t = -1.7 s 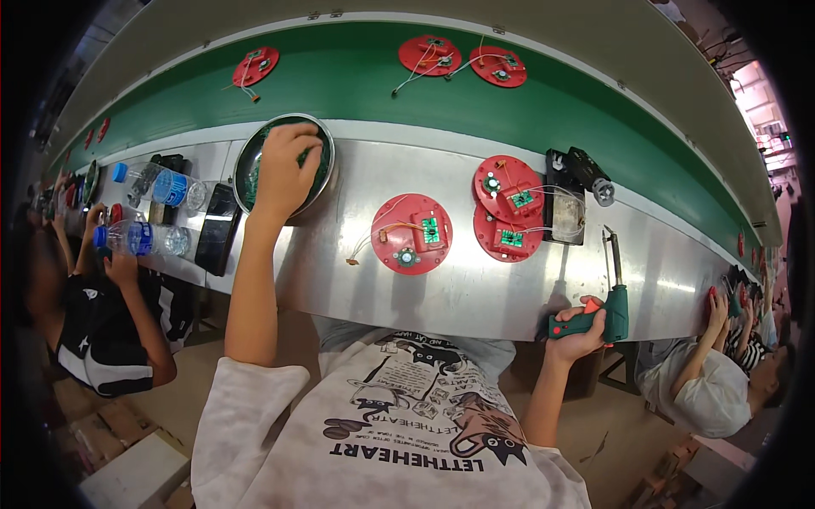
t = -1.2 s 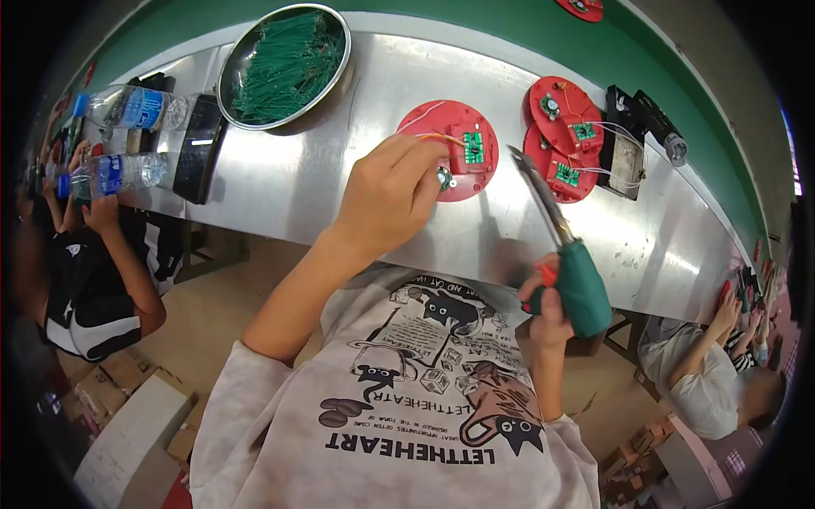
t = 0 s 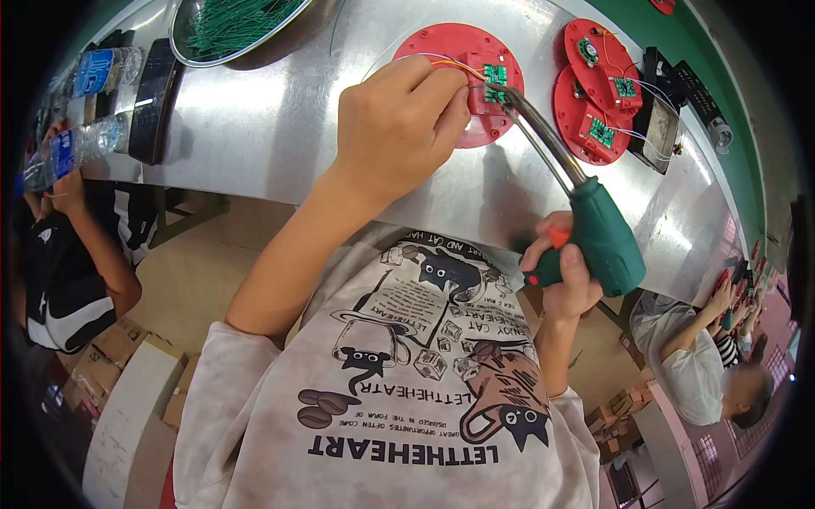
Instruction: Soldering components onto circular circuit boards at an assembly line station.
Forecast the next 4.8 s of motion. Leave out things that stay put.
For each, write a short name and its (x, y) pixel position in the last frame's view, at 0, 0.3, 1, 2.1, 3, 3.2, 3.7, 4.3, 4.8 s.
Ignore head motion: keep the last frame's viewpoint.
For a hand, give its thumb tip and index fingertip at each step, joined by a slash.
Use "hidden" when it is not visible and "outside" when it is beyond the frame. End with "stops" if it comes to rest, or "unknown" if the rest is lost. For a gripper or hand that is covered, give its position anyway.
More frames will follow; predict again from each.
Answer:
green soldering gun: (604, 233) (616, 242) (609, 243) (599, 234) (661, 280) (669, 292) (651, 293) (667, 293) (672, 288)
red disc with circuit board: (458, 84) (458, 84) (458, 84) (458, 84) (499, 72) outside outside stops
red disc with circuit board: (670, 14) (670, 14) (670, 14) (670, 14) (670, 14) (670, 14) (668, 26) (554, 49) (477, 95)
left hand: (456, 94)/(452, 95) (458, 94)/(453, 93) (435, 93)/(449, 75) (458, 101)/(463, 91) (486, 107)/(500, 38) (528, 0)/outside (674, 28)/outside (565, 9)/(546, 9) outside
right hand: (568, 245)/(563, 211) (586, 255)/(579, 211) (576, 256)/(571, 211) (562, 245)/(557, 215) (645, 284)/(632, 249) (659, 290)/(652, 262) (647, 286)/(641, 263) (658, 287)/(652, 264) (666, 281)/(657, 260)

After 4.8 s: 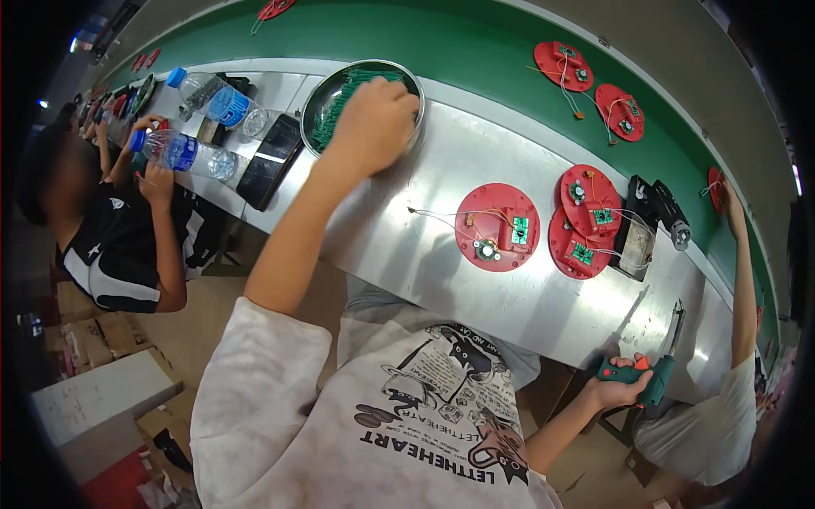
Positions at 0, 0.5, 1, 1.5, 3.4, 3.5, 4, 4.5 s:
green soldering gun: (657, 379) (658, 380) (579, 355) (573, 341) (578, 338) (579, 338) (610, 352) (641, 377)
thin green wire: hidden (395, 101) (453, 161) (508, 229) hidden (509, 230) hidden hidden
left hand: (411, 121)/(416, 115) (397, 104)/(399, 96) (491, 239)/(498, 231) (492, 236)/(496, 230) unknown
right hand: (651, 374)/(643, 357) (652, 375)/(645, 358) (554, 363)/(556, 336) (538, 349)/(547, 325) (549, 348)/(549, 322) (551, 349)/(551, 323) (586, 359)/(582, 334) (625, 377)/(619, 353)

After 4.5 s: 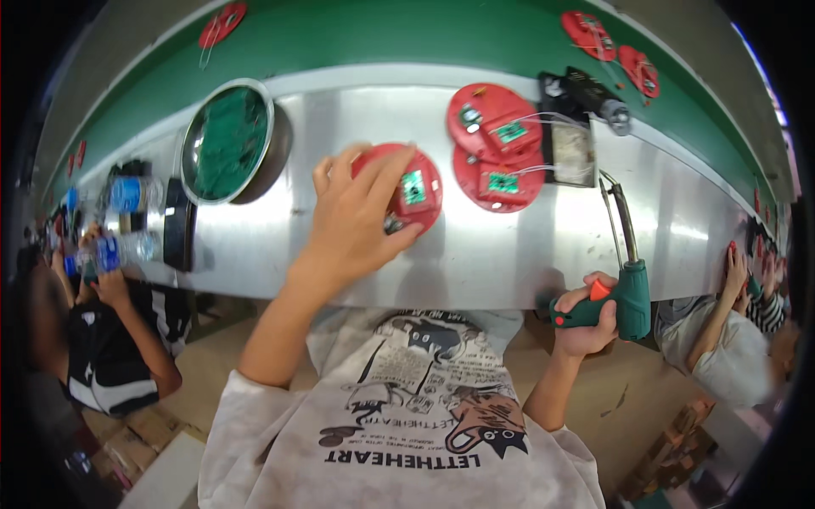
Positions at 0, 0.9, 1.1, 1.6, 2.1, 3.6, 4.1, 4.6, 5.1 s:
green soldering gun: (633, 298) (628, 314) (634, 306) (650, 295) (651, 291) (514, 287) (519, 280) (524, 274) (542, 278)
red disc with circuit board: (396, 190) (433, 5) stops
red disc with circuit board: (587, 34) (504, 4) (383, 101) (382, 196) stops
left hand: (405, 203)/(405, 151) (529, 8)/(501, 1) (392, 113)/(372, 103) (259, 141)/(257, 132) (254, 126)/(257, 123) (377, 209)/(374, 204) stops
right hand: (613, 304)/(598, 277) (615, 305)/(605, 282) (622, 302)/(613, 281) (641, 290)/(627, 273) (644, 286)/(627, 272) (482, 311)/(482, 270) (486, 304)/(484, 266) (492, 297)/(489, 271) (511, 298)/(506, 264)

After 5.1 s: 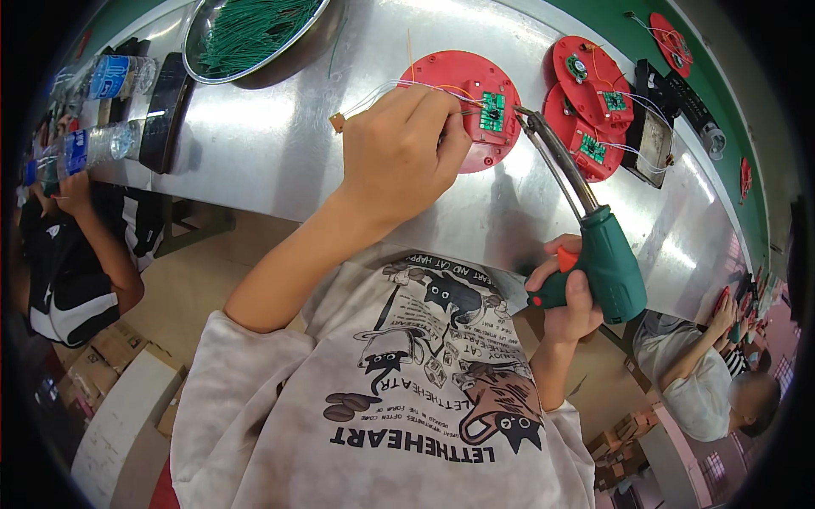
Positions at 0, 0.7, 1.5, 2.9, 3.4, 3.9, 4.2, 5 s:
green soldering gun: (611, 262) (598, 259) (610, 269) (625, 305) (625, 297) (652, 299) (656, 299) (658, 292)
red disc with circuit board: hidden hidden hidden outside (502, 12) (442, 126) stops
left hand: (454, 120)/(449, 118) (456, 128)/(463, 118) (457, 129)/(468, 117) outside outside (288, 11)/outside (297, 6)/outside outside
right hand: (579, 274)/(572, 234) (563, 271)/(571, 223) (575, 276)/(572, 237) (615, 297)/(613, 272) (613, 287)/(610, 263) (641, 294)/(635, 266) (646, 291)/(637, 264) (645, 287)/(637, 259)

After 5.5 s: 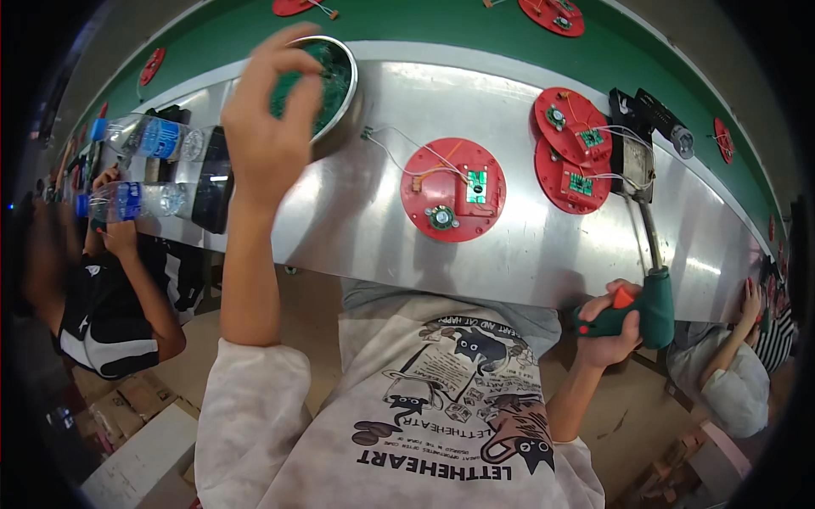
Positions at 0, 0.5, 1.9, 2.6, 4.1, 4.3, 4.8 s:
green soldering gun: (656, 307) (561, 307) (590, 308) (578, 310) (636, 313) (651, 308) (661, 299)
red disc with circuit board: (452, 190) (452, 190) (452, 190) (452, 190) (452, 190) (452, 190) outside
thin green wire: (374, 112) (462, 185) (464, 186) (455, 184) hidden hidden hidden
left hand: (318, 82)/(321, 69) (446, 193)/(447, 186) (446, 202)/(452, 191) (430, 193)/(434, 180) (442, 204)/(454, 193) (451, 210)/(455, 183) outside
right hand: (637, 317)/(625, 286) (526, 319)/(526, 286) (559, 322)/(554, 287) (544, 324)/(541, 287) (611, 321)/(606, 286) (632, 315)/(623, 286) (653, 304)/(637, 279)

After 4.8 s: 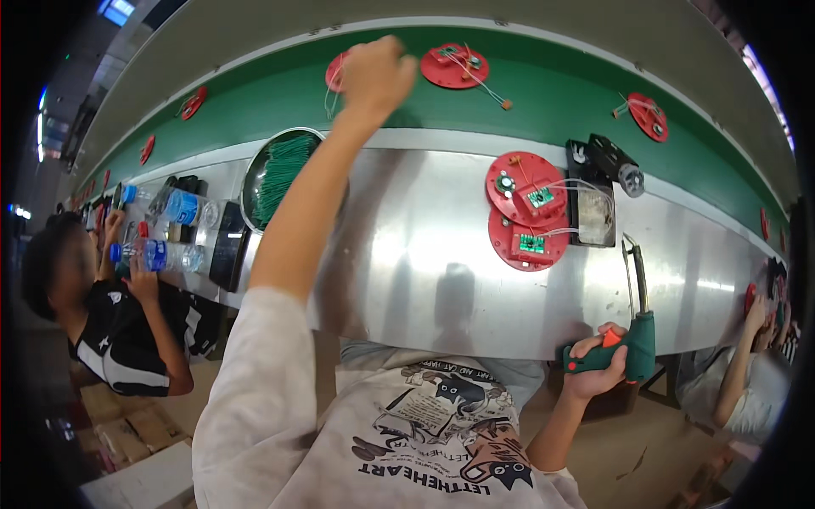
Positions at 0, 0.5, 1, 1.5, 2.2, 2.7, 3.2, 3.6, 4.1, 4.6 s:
green soldering gun: (639, 345) (654, 358) (649, 350) (650, 343) (650, 340) (650, 339) (650, 340) (649, 341) (637, 349) (554, 343)
red disc with circuit board: (353, 71) (357, 67) (367, 59) (367, 59) (367, 59) (367, 59) (367, 59) (367, 59) hidden hidden
red disc with circuit board: (455, 66) (512, 79) (448, 238) (443, 243) stops
thin green wire: hidden hidden hidden hidden hidden hidden hidden hidden (358, 155) (457, 243)
left hand: (421, 69)/(406, 60) (509, 64)/(489, 63) (445, 222)/(480, 204) (337, 170)/(344, 165) (334, 165)/(336, 161) (326, 145)/(327, 138) (337, 135)/(337, 133) (338, 133)/(332, 134) (358, 162)/(355, 153) (445, 249)/(446, 242)
right hand: (630, 350)/(616, 327) (643, 359)/(630, 336) (638, 349)/(626, 331) (639, 343)/(625, 327) (639, 341)/(623, 325) (638, 340)/(624, 324) (639, 341)/(625, 324) (638, 344)/(623, 325) (623, 354)/(613, 329) (522, 355)/(525, 324)

